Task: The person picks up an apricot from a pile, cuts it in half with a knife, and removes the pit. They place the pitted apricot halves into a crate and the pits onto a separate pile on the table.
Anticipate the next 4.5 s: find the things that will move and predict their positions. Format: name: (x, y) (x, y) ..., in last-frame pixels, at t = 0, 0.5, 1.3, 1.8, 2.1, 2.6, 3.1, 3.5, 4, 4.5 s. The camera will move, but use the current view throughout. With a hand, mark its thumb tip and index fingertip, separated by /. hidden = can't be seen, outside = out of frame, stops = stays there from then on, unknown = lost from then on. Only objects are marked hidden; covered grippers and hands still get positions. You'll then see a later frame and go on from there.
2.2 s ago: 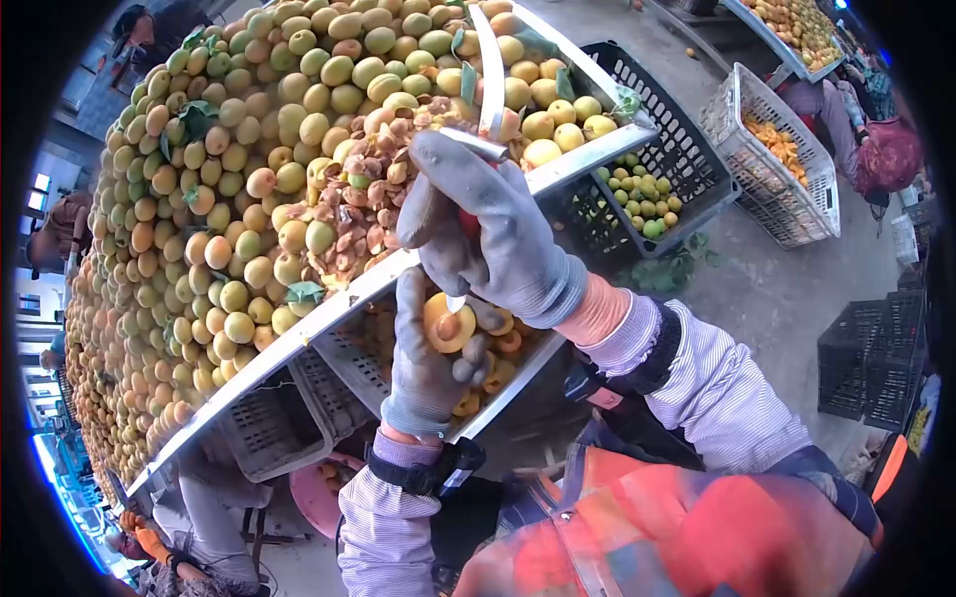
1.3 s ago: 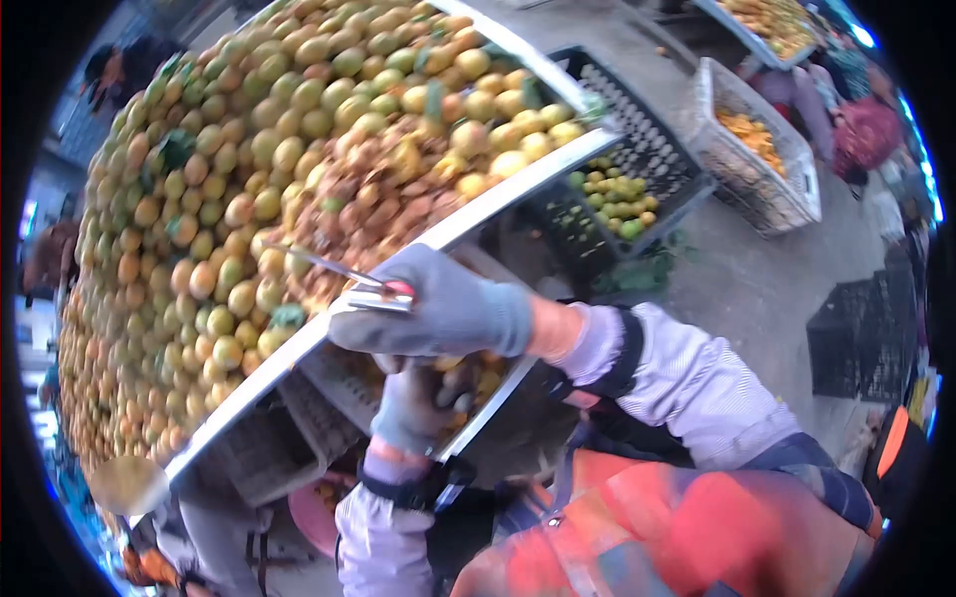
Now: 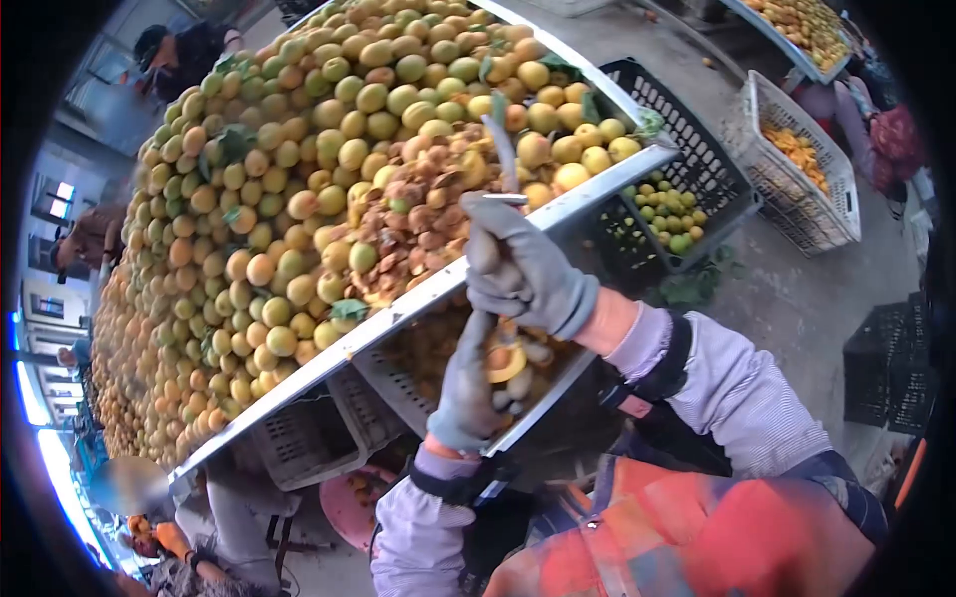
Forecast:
red-handled curved knife with scoop end: (502, 212) (514, 210) (512, 189) (424, 320) (434, 317) (475, 223) (500, 181) (482, 210) (456, 258) (444, 304)
orange apricot half: (503, 361) (507, 354) (458, 341) (455, 325) (453, 314) (450, 296) (488, 350) hidden hidden hidden
yellow apricot: hidden hidden hidden hidden hidden hidden hidden hidden (299, 282) (349, 304)
left hand: (482, 314)/(533, 329) (484, 308)/(523, 318) (420, 303)/(488, 323) (379, 292)/(425, 303) (373, 297)/(421, 287) (474, 302)/(413, 267) (482, 342)/(452, 310) (333, 294)/(318, 283) (298, 281)/(284, 270) (330, 320)/(330, 273)
right hand: (478, 203)/(496, 258) (483, 199)/(496, 255) (465, 202)/(461, 234) (438, 343)/(427, 311) (442, 335)/(438, 304) (447, 242)/(461, 233) (462, 192)/(478, 202) (444, 222)/(473, 246) (431, 278)/(460, 292) (417, 321)/(456, 342)

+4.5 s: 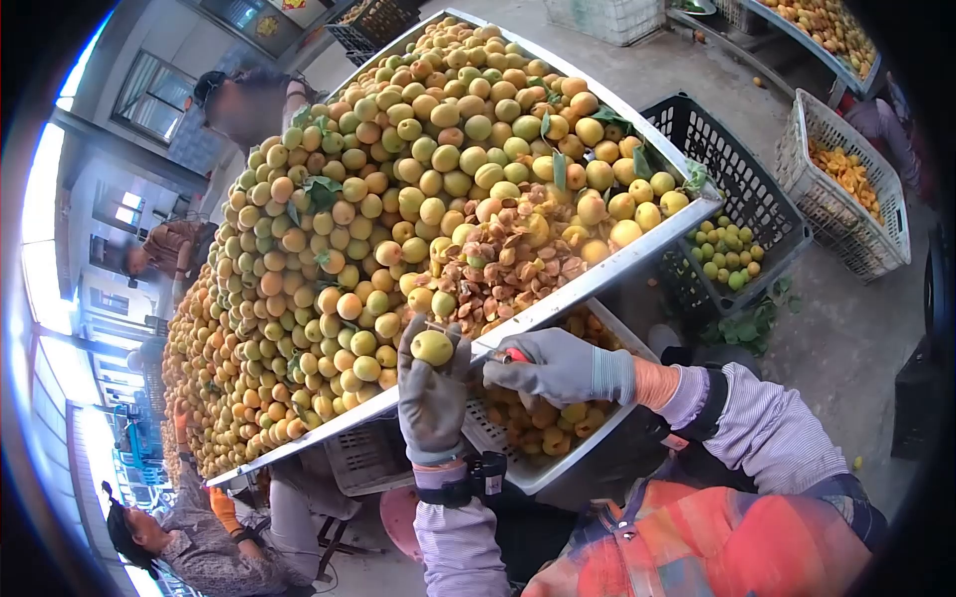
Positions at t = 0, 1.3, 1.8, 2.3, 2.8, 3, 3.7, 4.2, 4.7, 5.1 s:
red-handled curved knife with scoop end: (508, 355) (506, 367) (507, 365) (503, 370) (510, 369) (506, 367) (509, 378) (502, 378) (531, 334) (523, 331)
yellow apricot: (432, 348) (460, 352) (469, 352) (461, 350) (478, 351) (474, 352) (480, 359) (475, 357) (460, 359) (504, 365)
left hand: (416, 361)/(416, 321) (459, 365)/(452, 328) (468, 362)/(467, 326) (449, 359)/(455, 326) (466, 359)/(488, 335) (472, 357)/(483, 332) (458, 357)/(493, 337) (465, 355)/(491, 343) (467, 362)/(451, 333) (524, 372)/(503, 345)
right hand: (486, 370)/(516, 384) (485, 379)/(515, 386) (485, 380)/(509, 385) (490, 387)/(509, 387) (490, 381)/(511, 386) (487, 381)/(510, 393) (490, 391)/(510, 392) (488, 381)/(504, 426) (506, 353)/(511, 366) (503, 346)/(508, 354)

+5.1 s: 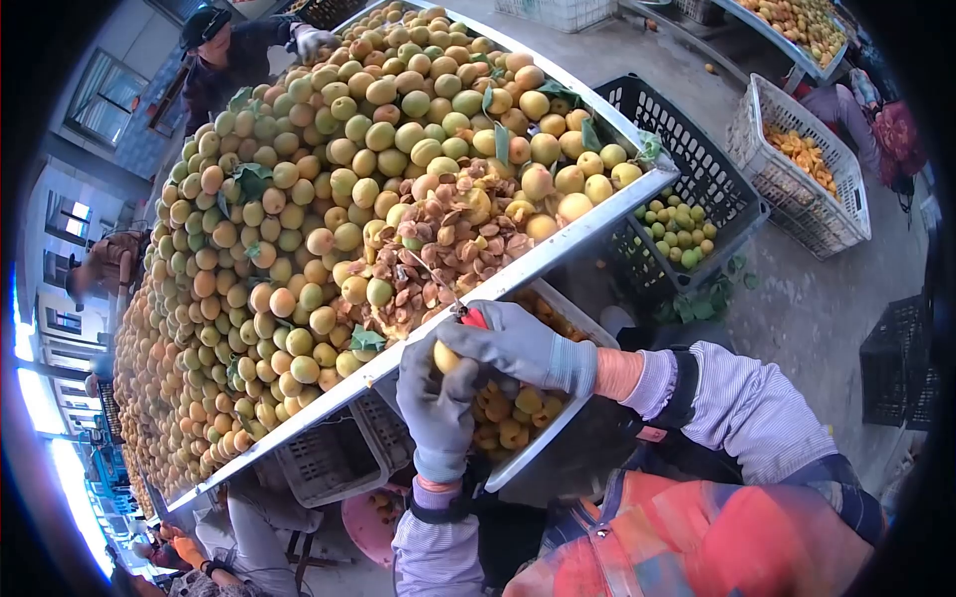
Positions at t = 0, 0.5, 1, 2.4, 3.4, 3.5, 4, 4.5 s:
red-handled curved knife with scoop end: (468, 315) (469, 338) (505, 249) (489, 252) (446, 359) (450, 363) (460, 279) (481, 236)
yellow apricot: (448, 355) (386, 359) (456, 375) (472, 376) (435, 363) (437, 363) (451, 361) hidden
left hand: (472, 361)/(446, 333) (352, 359)/(390, 317) (419, 349)/(479, 360) (490, 390)/(474, 356) (407, 360)/(421, 334) (402, 355)/(431, 336) (416, 352)/(459, 351) (456, 374)/(430, 349)
right hand: (446, 333)/(452, 342) (443, 355)/(460, 367) (491, 254)/(457, 282) (458, 237)/(450, 284) (433, 384)/(448, 357) (437, 387)/(447, 357) (432, 295)/(448, 277) (453, 252)/(458, 233)

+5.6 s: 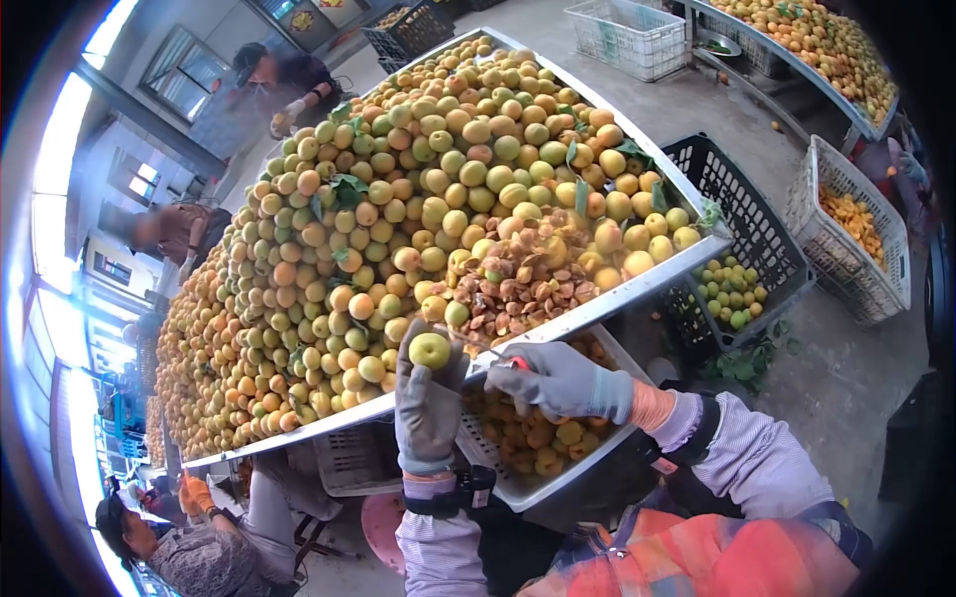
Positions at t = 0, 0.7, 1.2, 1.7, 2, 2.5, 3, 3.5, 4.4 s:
red-handled curved knife with scoop end: (512, 363) (514, 372) (512, 374) (509, 377) (506, 383) stops
yellow-green apricot: (430, 351) (468, 360) (472, 358) (477, 362) stops
left hand: (422, 368)/(416, 326) (452, 372)/(464, 337) (475, 372)/(472, 336) (473, 369)/(476, 337) (459, 370)/(479, 343) (469, 368)/(482, 344) (464, 368)/(482, 351) stops
right hand: (493, 375)/(506, 391) (496, 386)/(523, 394) (492, 385)/(513, 390) (491, 388)/(516, 394) (488, 394)/(509, 399) stops

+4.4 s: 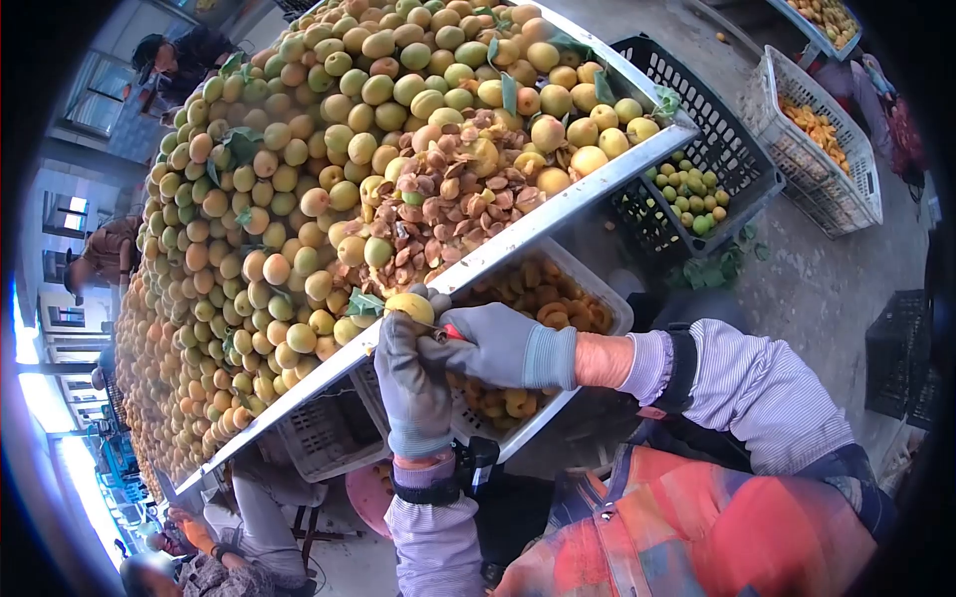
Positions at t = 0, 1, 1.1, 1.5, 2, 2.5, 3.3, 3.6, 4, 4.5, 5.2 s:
red-handled curved knife with scoop end: (445, 331) (452, 336) (456, 334) (455, 335) (451, 335) (460, 325) (469, 265) (461, 265) (467, 268) (421, 270) (446, 292)
yellow-green apricot: (409, 312) (396, 315) (402, 312) (408, 314) (400, 314) (419, 307) (457, 314) (458, 318) (451, 313) (420, 321) (379, 330)
left hand: (385, 320)/(418, 293) (395, 322)/(398, 289) (390, 320)/(402, 290) (384, 320)/(420, 293) (387, 321)/(383, 285) (410, 319)/(426, 288) (490, 331)/(422, 277) (491, 329)/(423, 283) (462, 313)/(440, 287) (427, 317)/(423, 307) (341, 324)/(401, 297)
right hand: (426, 350)/(450, 346) (434, 358)/(468, 355) (437, 354)/(472, 352) (435, 355)/(458, 350) (429, 359)/(457, 357) (433, 344)/(457, 348) (451, 285)/(445, 278) (435, 279)/(441, 296) (437, 268)/(445, 299) (392, 277)/(430, 297) (430, 318)/(451, 302)

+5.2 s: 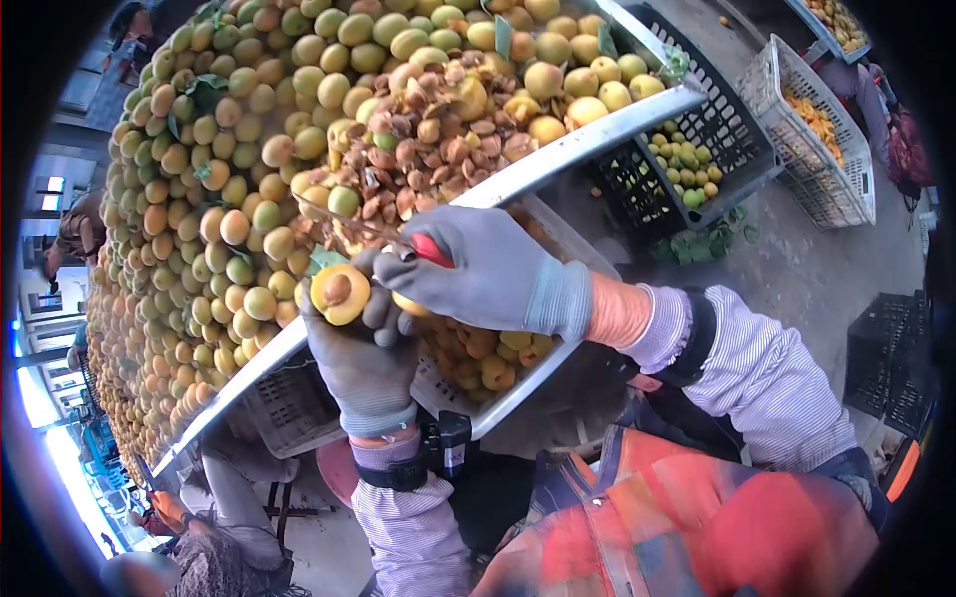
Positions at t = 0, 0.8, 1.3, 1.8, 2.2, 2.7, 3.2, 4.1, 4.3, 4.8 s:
red-handled curved knife with scoop end: (420, 246) (506, 150) (505, 133) (483, 157) (495, 177) (533, 115) (560, 97) (538, 112) (505, 139) (476, 172)
yellow-green apricot: (341, 293) (486, 306) (476, 302) (466, 316) (466, 319) (444, 291) (350, 261) (426, 292) hidden hidden
left hand: (297, 285)/(367, 253) (436, 280)/(511, 293) (435, 273)/(504, 294) (421, 287)/(475, 295) (417, 283)/(494, 302) (395, 277)/(459, 253) (345, 247)/(359, 218) (409, 297)/(369, 237) (496, 285)/(479, 162) (874, 300)/(881, 225)
right hand: (399, 277)/(426, 258) (416, 141)/(428, 209) (461, 113)/(477, 187) (435, 135)/(447, 208) (458, 141)/(480, 192) (494, 80)/(480, 137) (527, 53)/(503, 121) (497, 78)/(479, 130) (453, 133)/(449, 169) (421, 167)/(437, 224)

